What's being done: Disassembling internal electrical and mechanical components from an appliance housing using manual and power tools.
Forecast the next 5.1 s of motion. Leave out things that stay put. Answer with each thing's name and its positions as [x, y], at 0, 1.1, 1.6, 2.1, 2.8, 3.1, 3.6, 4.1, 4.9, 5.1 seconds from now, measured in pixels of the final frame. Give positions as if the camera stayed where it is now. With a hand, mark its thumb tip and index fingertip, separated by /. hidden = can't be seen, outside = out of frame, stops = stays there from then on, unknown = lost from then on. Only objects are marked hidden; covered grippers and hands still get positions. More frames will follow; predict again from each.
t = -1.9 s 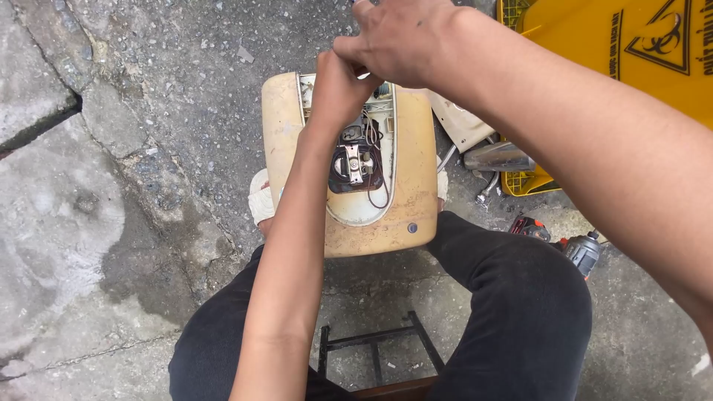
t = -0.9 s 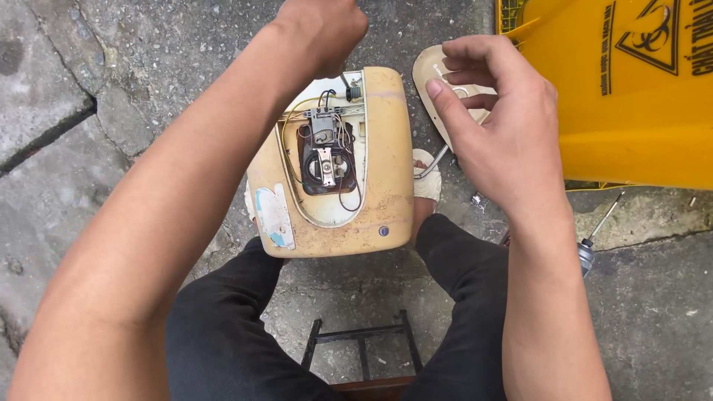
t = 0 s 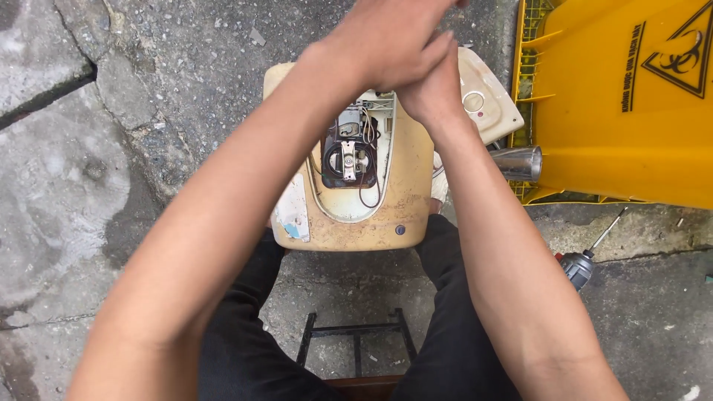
grey and blue screwdriver: hidden [368, 31] [390, 30] [388, 30] [383, 34] [377, 30] [381, 32] [365, 39] [367, 50] [368, 48]
left hand: [439, 33]/[453, 1] [385, 29]/[371, 17] [407, 32]/[384, 21] [389, 41]/[391, 23] [390, 43]/[392, 23] [398, 33]/[380, 13] [384, 45]/[389, 8] [390, 44]/[358, 34] [375, 62]/[377, 30] [383, 59]/[366, 34]
right hand: [394, 79]/[411, 43] [377, 42]/[375, 42] [384, 61]/[389, 46] [401, 65]/[384, 26] [392, 60]/[377, 45] [380, 48]/[380, 31] [389, 60]/[385, 19] [376, 68]/[375, 26] [387, 80]/[375, 31] [357, 92]/[365, 22]

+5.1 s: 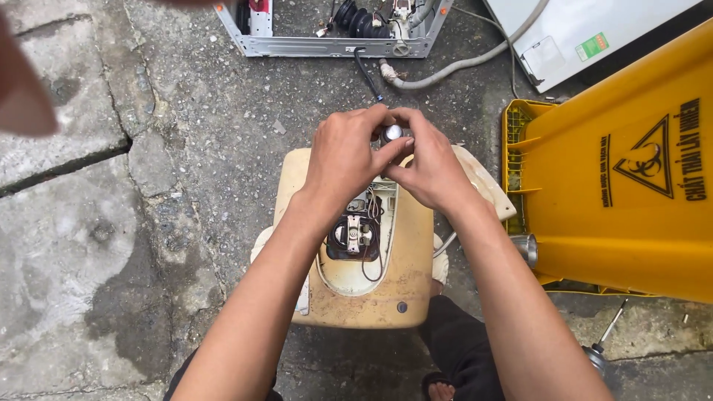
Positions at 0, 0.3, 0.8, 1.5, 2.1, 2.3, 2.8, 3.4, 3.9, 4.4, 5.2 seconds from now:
grey and blue screwdriver: [392, 136] [392, 140] [380, 136] [400, 133] [397, 129] [392, 130] [397, 131] [401, 129] [395, 130] [394, 143] [351, 146]
left hand: [405, 145]/[391, 126] [406, 149]/[404, 116] [408, 132]/[367, 129] [402, 146]/[412, 122] [406, 139]/[385, 122] [415, 140]/[395, 105] [396, 145]/[403, 120] [412, 133]/[387, 106] [400, 141]/[399, 121] [412, 143]/[391, 122] [367, 156]/[349, 134]
right hand: [381, 168]/[390, 117] [406, 158]/[395, 119] [393, 162]/[393, 116] [402, 153]/[406, 104] [400, 152]/[407, 103] [398, 152]/[405, 103] [406, 158]/[397, 101] [411, 150]/[400, 97] [407, 156]/[398, 101] [394, 168]/[395, 110] [402, 173]/[398, 159]

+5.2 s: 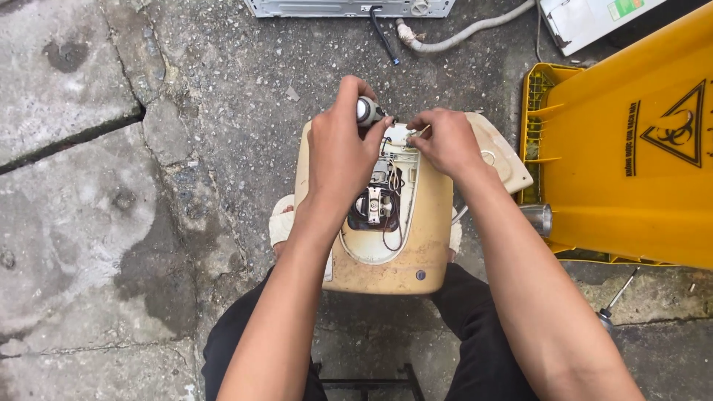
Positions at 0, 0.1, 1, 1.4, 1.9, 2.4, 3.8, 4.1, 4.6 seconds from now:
grey and blue screwdriver: [372, 113] [364, 106] [322, 90] [312, 107] [388, 170] [381, 164] [331, 139] [337, 140] [435, 141]
small black plastic clamp: [394, 120] [397, 126] [451, 115] [519, 179] [469, 152] [444, 137] hidden hidden hidden
left hand: [387, 123]/[370, 100] [380, 116]/[361, 93] [306, 73]/[270, 59] [251, 62]/[245, 49] [451, 177]/[436, 144] [428, 153]/[430, 141] [326, 78]/[325, 85] [340, 78]/[336, 103] [472, 158]/[456, 106]
right hand: [417, 145]/[413, 131] [406, 146]/[408, 123] [436, 132]/[424, 105] [495, 191]/[510, 147] [465, 169]/[470, 128] [451, 155]/[460, 133] [547, 231]/[547, 230] [541, 209]/[541, 206] [431, 181]/[442, 119]

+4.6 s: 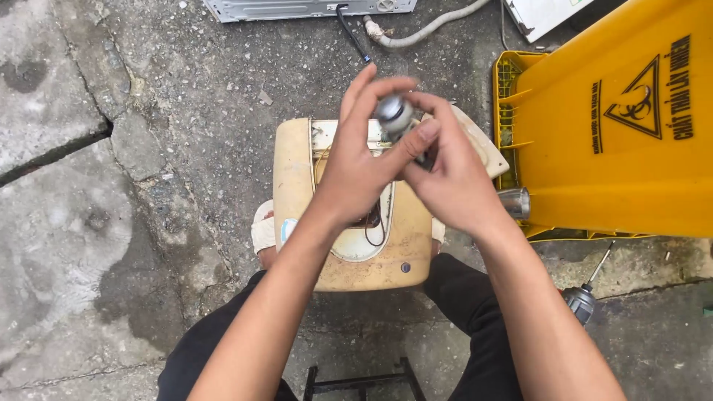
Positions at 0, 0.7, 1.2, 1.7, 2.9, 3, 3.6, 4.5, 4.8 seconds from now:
grey and blue screwdriver: [399, 123] [516, 58] [507, 63] [503, 72] [453, 89] [430, 110] [421, 126] stops
left hand: [432, 134]/[416, 86] [370, 133]/[371, 130] [360, 132]/[365, 130] [362, 138]/[372, 135] [364, 132]/[369, 131] [376, 133]/[372, 132] [374, 138]/[368, 137] [370, 141]/[363, 136] [368, 142]/[361, 139]
right hand: [401, 164]/[406, 101] [499, 40]/[497, 28] [501, 33]/[496, 22] [504, 29]/[500, 19] [425, 100]/[445, 111] [405, 132]/[424, 128] [396, 151]/[416, 136] [394, 152]/[421, 125] [393, 153]/[418, 127]

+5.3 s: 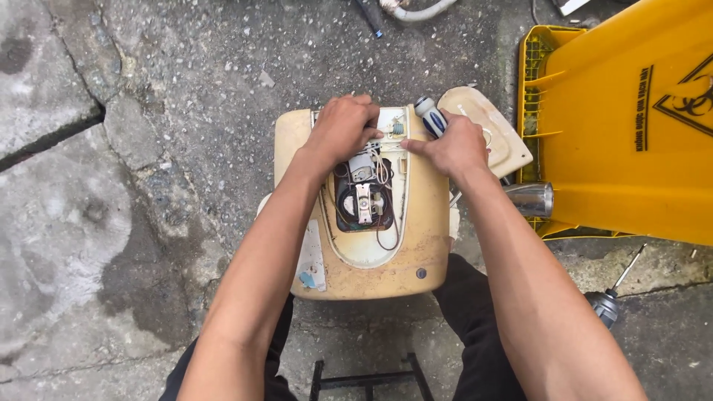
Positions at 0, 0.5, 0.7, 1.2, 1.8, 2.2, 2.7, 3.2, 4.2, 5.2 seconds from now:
grey and blue screwdriver: [433, 120] [433, 121] [431, 120] [432, 118] [431, 122] [430, 118] [429, 118] [409, 116] [380, 144] [382, 141]
left hand: [378, 132]/[367, 129] [369, 137]/[359, 134] [364, 140]/[360, 139] [386, 135]/[382, 127] [386, 131]/[380, 127] [380, 135]/[375, 128] [378, 134]/[376, 112] [297, 229]/[290, 209] [314, 186]/[311, 179] [342, 197]/[347, 204]
right hand: [407, 146]/[427, 135] [406, 147]/[430, 130] [406, 146]/[428, 133] [404, 148]/[426, 136] [405, 148]/[427, 132] [406, 146]/[427, 136] [407, 146]/[427, 140] [388, 149]/[404, 135] [368, 181]/[387, 151] [371, 181]/[385, 147]

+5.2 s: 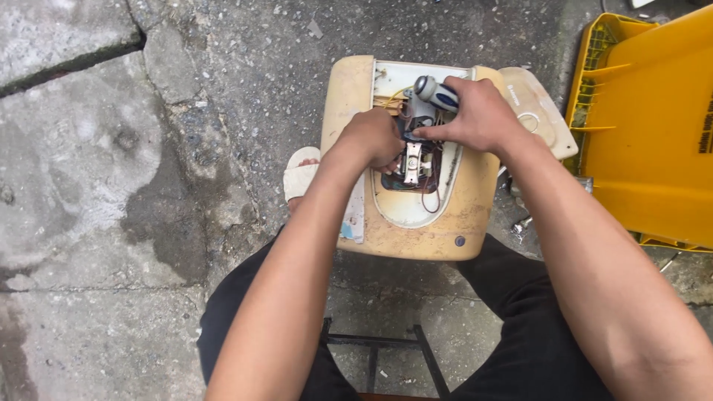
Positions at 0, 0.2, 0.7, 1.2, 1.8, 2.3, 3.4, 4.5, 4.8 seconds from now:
small metal screw: hidden hidden hidden hidden hidden hidden hidden [463, 144] [473, 123]
left hand: [393, 148]/[396, 157] [380, 155]/[388, 151] [403, 152]/[397, 154] [397, 154]/[392, 146] [403, 162]/[393, 136] [398, 148]/[399, 139] [404, 155]/[401, 154] [440, 150]/[459, 131] [454, 133]/[465, 115]
right hand: [424, 137]/[442, 104] [428, 134]/[446, 100] [426, 139]/[452, 105] [433, 137]/[453, 109] [431, 140]/[449, 100] [433, 133]/[444, 97] [429, 139]/[444, 93] [440, 134]/[440, 105] [444, 136]/[447, 112]

